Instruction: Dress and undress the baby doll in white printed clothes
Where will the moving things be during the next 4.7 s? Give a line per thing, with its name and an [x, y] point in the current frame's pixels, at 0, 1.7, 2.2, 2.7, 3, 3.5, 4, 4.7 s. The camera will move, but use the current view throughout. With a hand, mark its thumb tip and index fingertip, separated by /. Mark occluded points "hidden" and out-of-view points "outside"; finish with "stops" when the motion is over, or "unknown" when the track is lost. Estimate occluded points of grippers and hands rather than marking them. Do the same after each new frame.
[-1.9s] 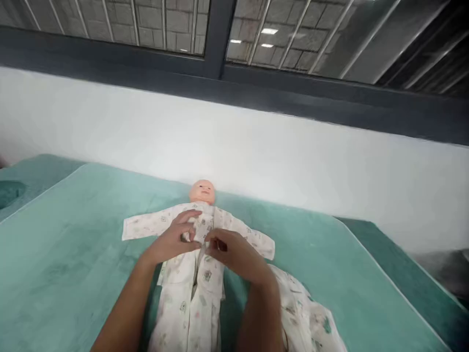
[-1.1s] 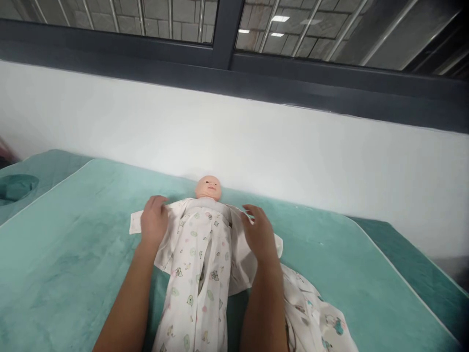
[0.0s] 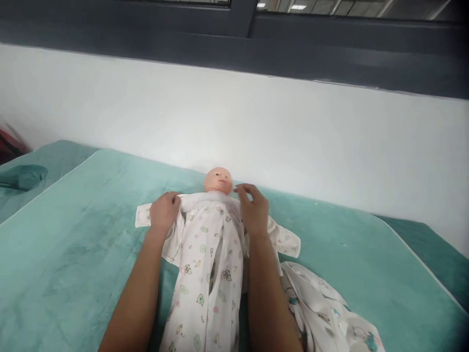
baby doll: [210, 237] hidden [215, 240] [213, 236] [212, 230] [202, 223] [207, 237] [203, 239]
white floral-print baby shirt: [213, 230] [220, 231] [220, 234] [221, 233] [222, 238] [249, 251] stops
white floral-print baby pants: [207, 279] [207, 279] [207, 279] [207, 279] [207, 279] [207, 279] [207, 279] [202, 313]
left hand: [176, 198]/[180, 198] [190, 200]/[193, 198] [192, 195]/[193, 193] [257, 228]/[256, 222] [255, 222]/[252, 214] [234, 204]/[238, 195] [227, 211]/[226, 204] [207, 226]/[197, 231]

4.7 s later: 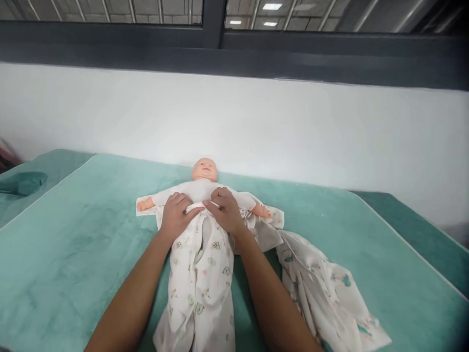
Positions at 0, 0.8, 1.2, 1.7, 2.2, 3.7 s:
white floral-print baby pants: [200, 274] [189, 324] [187, 347] outside outside hidden
left hand: [200, 205]/[192, 211] [183, 238]/[177, 239] [177, 271]/[174, 270] [179, 301]/[170, 299] outside/[179, 320] unknown
right hand: [205, 200]/[217, 211] [220, 248]/[220, 252] [214, 275]/[220, 281] [203, 310]/[215, 313] outside/[206, 331] unknown

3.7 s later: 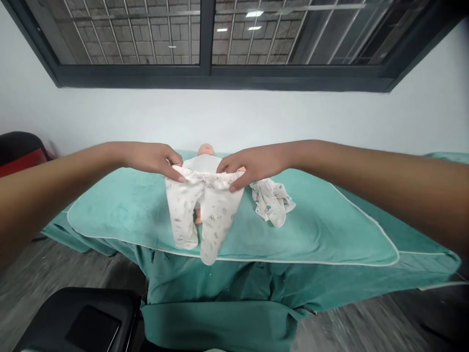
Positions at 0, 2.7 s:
baby doll: [203, 166] [164, 167]
white floral-print baby pants: [205, 203] [176, 201]
left hand: [171, 142]/[167, 149] [162, 177]/[169, 169]

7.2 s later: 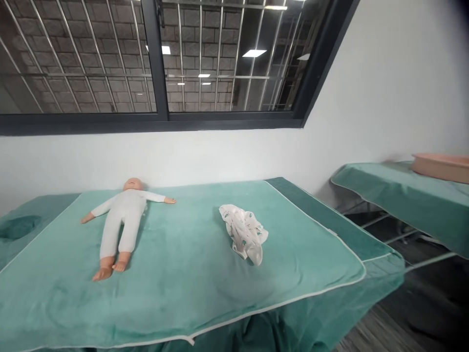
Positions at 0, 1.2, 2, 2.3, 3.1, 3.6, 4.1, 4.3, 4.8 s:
white teal-print baby shirt: [244, 232] [244, 232] [237, 233] [216, 252] [205, 248] [180, 253] [186, 258] [186, 263] [166, 259]
white teal-print baby pants: [244, 232] [244, 232] [237, 233] [222, 247] [210, 244] [188, 251] [189, 250] [190, 255] [277, 245]

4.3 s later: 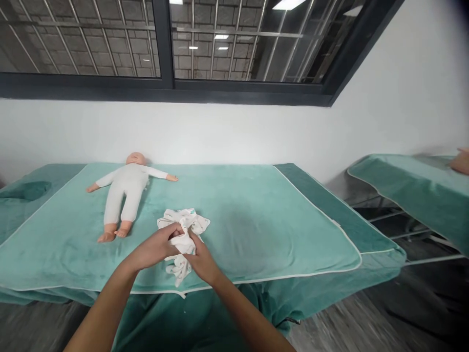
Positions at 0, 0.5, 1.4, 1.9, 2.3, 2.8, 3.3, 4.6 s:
white teal-print baby shirt: [181, 235] [161, 230] [171, 235] [164, 243] [164, 243] [165, 240] [164, 243] [173, 230]
white teal-print baby pants: [185, 229] [274, 227] [242, 237] [243, 241] [243, 241] [244, 208] [255, 213] [255, 213]
left hand: [180, 249]/[184, 242] [148, 202]/[148, 199] [176, 211]/[180, 208] [179, 244]/[186, 237] [158, 245]/[165, 240] [179, 234]/[184, 228] [166, 228]/[173, 225] [137, 222]/[139, 217]
right hand: [181, 251]/[180, 230] [285, 214]/[280, 206] [237, 243]/[234, 222] [194, 230]/[194, 217] [231, 261]/[224, 249] [250, 215]/[253, 207] [203, 236]/[206, 216] [204, 211]/[202, 212]

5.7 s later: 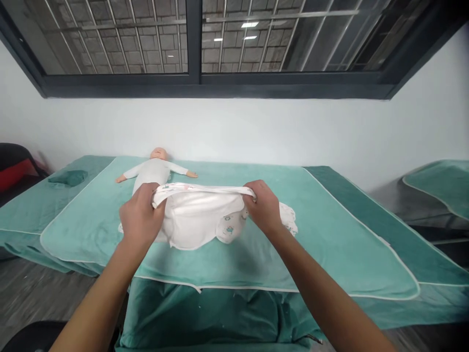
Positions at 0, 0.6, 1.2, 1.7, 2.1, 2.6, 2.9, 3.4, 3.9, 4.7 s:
white teal-print baby shirt: [199, 213] [192, 221] [202, 211] [202, 210] [203, 202] [204, 203] [205, 204] [202, 203] [202, 204] [204, 206]
left hand: [162, 195]/[160, 191] [158, 202]/[154, 193] [186, 198]/[187, 191] [194, 198]/[193, 194] [192, 192]/[194, 179] [193, 193]/[195, 183] [197, 195]/[198, 185] [194, 196]/[193, 184] [197, 207]/[201, 200] [196, 225]/[191, 226]
right hand: [247, 196]/[241, 191] [240, 209]/[231, 202] [222, 197]/[217, 191] unknown

